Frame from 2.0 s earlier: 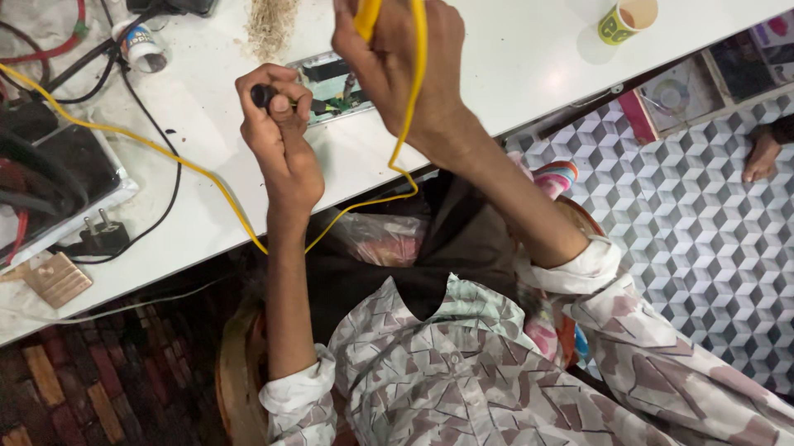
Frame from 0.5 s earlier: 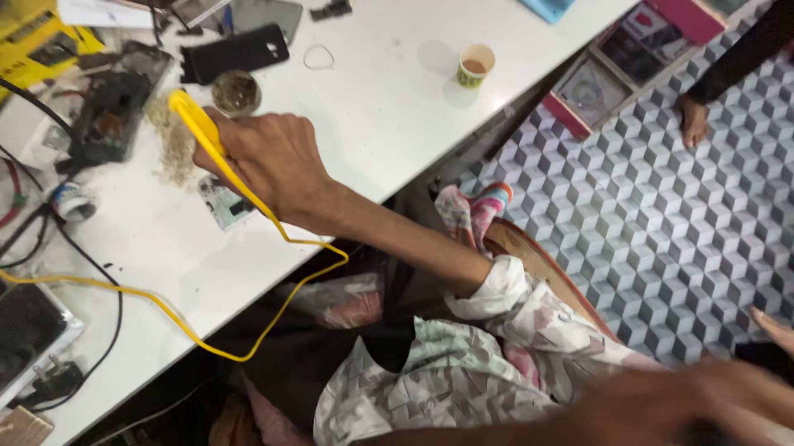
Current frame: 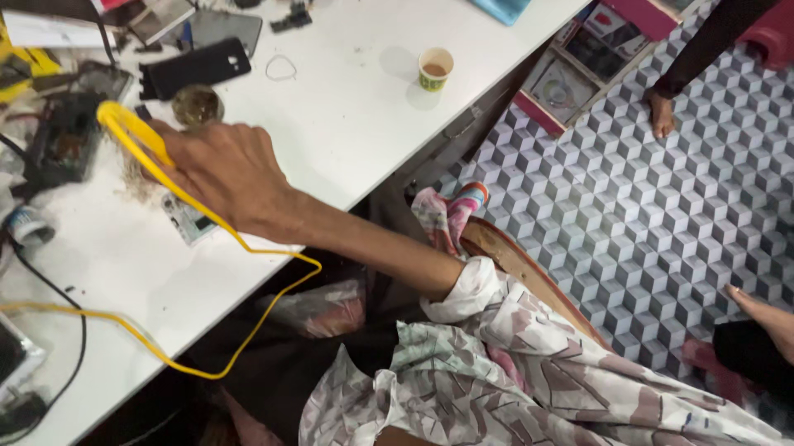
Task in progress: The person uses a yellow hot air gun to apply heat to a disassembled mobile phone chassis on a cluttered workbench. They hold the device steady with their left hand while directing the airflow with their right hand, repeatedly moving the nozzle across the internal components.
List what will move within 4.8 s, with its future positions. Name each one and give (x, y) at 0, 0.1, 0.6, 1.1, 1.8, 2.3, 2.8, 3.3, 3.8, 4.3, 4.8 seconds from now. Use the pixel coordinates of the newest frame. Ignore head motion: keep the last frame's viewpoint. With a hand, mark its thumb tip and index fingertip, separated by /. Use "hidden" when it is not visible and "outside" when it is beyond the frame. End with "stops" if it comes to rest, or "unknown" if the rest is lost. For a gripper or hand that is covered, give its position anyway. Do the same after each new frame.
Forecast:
yellow soldering iron: (144, 134) (137, 138) (195, 137) (218, 168) (251, 150) (275, 95) (276, 90) (317, 148) (312, 151) (307, 156) (291, 158)
small black and green screwdriver: hidden hidden hidden (137, 397) (99, 250) (120, 221) (115, 227) (117, 240) (113, 243) (126, 238) (136, 230)
opened silver phone chassis: (192, 214) (192, 214) (192, 214) (192, 214) (184, 207) stops
left hand: (208, 337)/(220, 338) (212, 337)/(223, 337) (170, 370)/(184, 371) (131, 348)/(146, 351) (99, 251)/(123, 237) (109, 217)/(133, 209) (104, 235)/(130, 222) (103, 245)/(133, 230) (101, 246)/(131, 234) (115, 240)/(143, 230) (126, 235)/(152, 224)
right hand: (154, 170)/(163, 144) (154, 165)/(163, 137) (169, 150)/(200, 158) (187, 172)/(208, 181) (227, 149)/(253, 168) (262, 90)/(264, 89) (272, 87)/(268, 88) (319, 117)/(311, 143) (315, 122)/(306, 149) (308, 128)/(303, 156) (278, 141)/(281, 159)

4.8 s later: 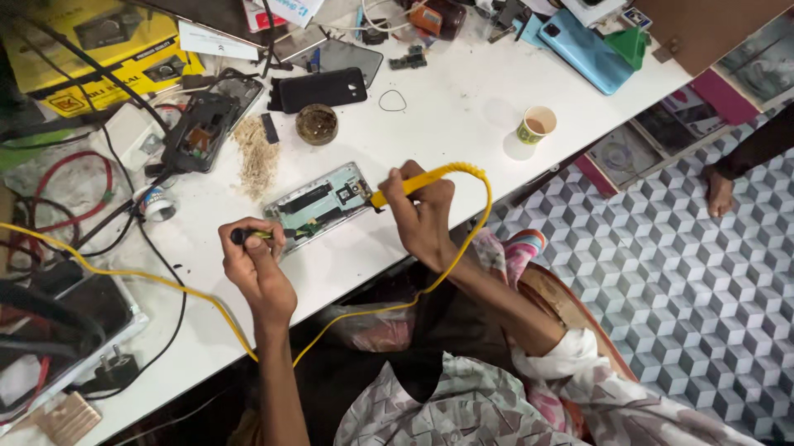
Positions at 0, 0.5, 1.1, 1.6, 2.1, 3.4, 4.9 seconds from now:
yellow soldering iron: (397, 191) (331, 151) (334, 177) (327, 190) (358, 203) (390, 123) (391, 130)
small black and green screwdriver: (254, 234) (248, 234) (248, 251) (246, 240) (259, 237) (248, 246) (253, 202)
left hand: (250, 237)/(264, 230) (241, 239)/(257, 222) (243, 248)/(256, 232) (253, 244)/(269, 240) (260, 238)/(273, 228) (244, 246)/(259, 232) (254, 209)/(269, 184)
right hand: (391, 175)/(386, 190) (303, 162)/(323, 167) (312, 190)/(334, 197) (297, 214)/(318, 212) (347, 209)/(350, 217) (377, 131)/(378, 126) (382, 133)/(382, 121)

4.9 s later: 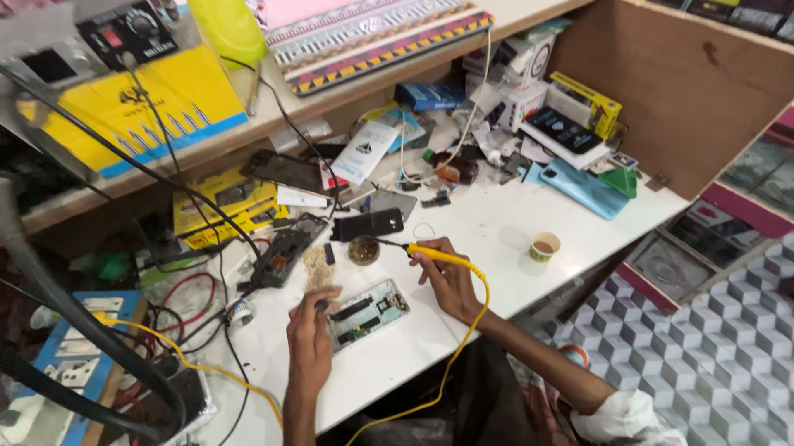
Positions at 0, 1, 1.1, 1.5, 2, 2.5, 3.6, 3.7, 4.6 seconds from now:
yellow soldering iron: (426, 253) (423, 249) (424, 244) (424, 250) (426, 268) (437, 268) (448, 282) (445, 287) (444, 291)
small black and green screwdriver: (321, 307) (338, 306) (340, 299) (306, 304) (320, 357) (303, 360) (318, 323) (319, 328) (315, 334)
left hand: (322, 313)/(333, 293) (329, 316)/(341, 297) (330, 313)/(340, 295) (307, 317)/(315, 297) (318, 356)/(327, 352) (301, 357)/(310, 356) (310, 323)/(322, 320) (315, 328)/(327, 326) (314, 332)/(328, 328)
right hand: (418, 255)/(419, 247) (415, 251)/(417, 245) (417, 249)/(418, 244) (417, 255)/(420, 241) (417, 272)/(421, 261) (432, 268)/(435, 259) (452, 265)/(447, 279) (451, 271)/(447, 286) (448, 274)/(444, 289)

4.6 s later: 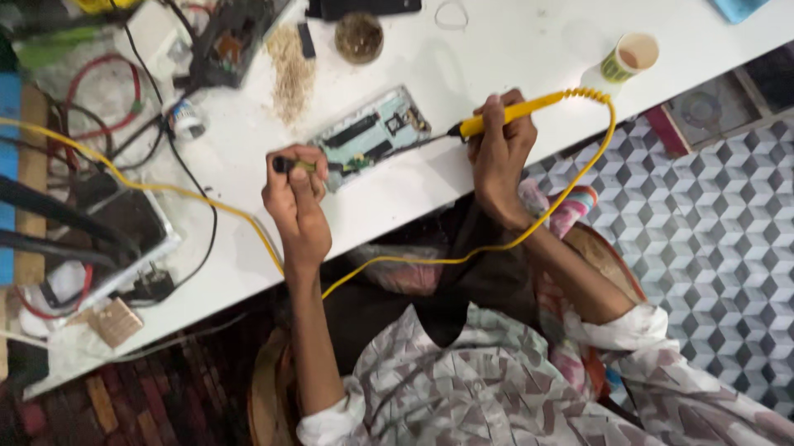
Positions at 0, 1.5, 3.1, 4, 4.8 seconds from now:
yellow soldering iron: (483, 124) (481, 37) (444, 94) (439, 53) (535, 74)
small black and green screwdriver: (299, 166) (298, 176) (296, 184) (297, 170) (303, 169)
left hand: (299, 164)/(316, 157) (297, 172)/(313, 169) (290, 147)/(301, 148) (305, 166)/(323, 172) (307, 170)/(321, 174)
right hand: (497, 99)/(483, 120) (477, 37)/(474, 28) (439, 66)/(424, 63) (436, 69)/(427, 48) (576, 50)/(532, 58)

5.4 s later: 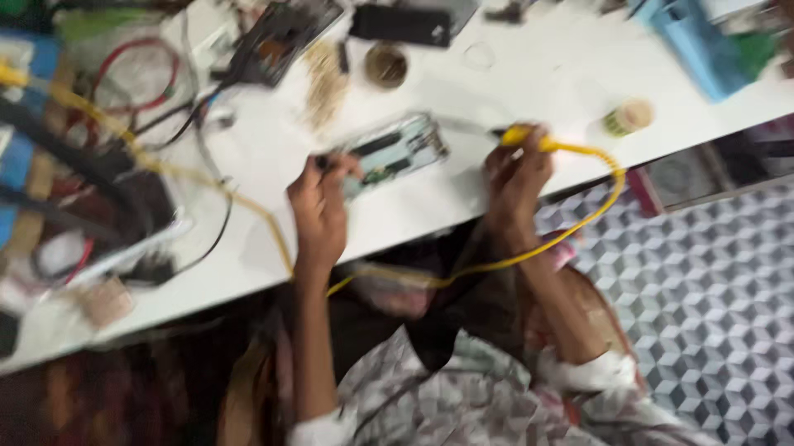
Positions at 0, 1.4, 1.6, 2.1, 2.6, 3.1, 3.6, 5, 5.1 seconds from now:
yellow soldering iron: (524, 139) (497, 149) (488, 156) (488, 156) (476, 163) (484, 158) (480, 161) (503, 156) (501, 151)
small black and green screwdriver: (333, 165) (322, 164) (333, 164) (326, 165) (326, 176) (328, 171) (321, 182) (331, 179) (329, 183)
left hand: (327, 162)/(344, 167) (321, 158)/(337, 158) (325, 162)/(340, 162) (325, 169)/(339, 168) (328, 174)/(341, 177) (327, 174)/(340, 177) (323, 178)/(335, 184) (331, 175)/(345, 182) (331, 177)/(344, 182)
right hand: (529, 127)/(508, 136) (510, 129)/(487, 143) (500, 135)/(479, 149) (494, 142)/(476, 160) (484, 146)/(461, 162) (491, 144)/(467, 158) (489, 142)/(470, 155) (514, 141)/(487, 147) (512, 137)/(487, 144)

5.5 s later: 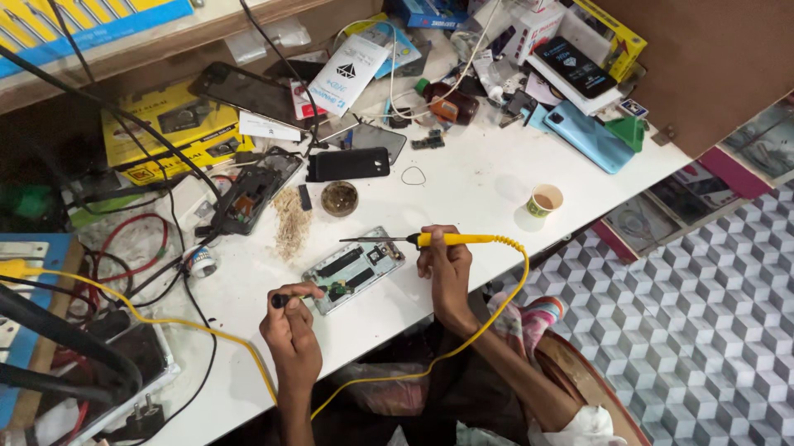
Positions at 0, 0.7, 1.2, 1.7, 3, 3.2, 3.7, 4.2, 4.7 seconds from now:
yellow soldering iron: (438, 239) (429, 246) (417, 248) (413, 245) (420, 258) (425, 258) (423, 256) (423, 258) (427, 253)
small black and green screwdriver: (292, 299) (283, 291) (284, 292) (280, 291) (285, 298) (283, 296) (293, 301) (291, 282) (286, 293)
opened silver phone chassis: (354, 269) (354, 269) (354, 269) (335, 263) stops
left hand: (293, 294)/(307, 293) (280, 291)/(295, 288) (279, 291)/(294, 290) (273, 292)/(291, 289) (277, 293)/(295, 292) (277, 292)/(293, 291) (292, 295)/(308, 294) (285, 280)/(301, 278) (281, 291)/(298, 287)
right hand: (437, 228)/(422, 233) (432, 231)/(421, 246) (418, 232)/(408, 250) (415, 234)/(407, 247) (421, 238)/(414, 253) (427, 241)/(418, 256) (425, 240)/(415, 253) (423, 240)/(415, 256) (427, 236)/(416, 249)

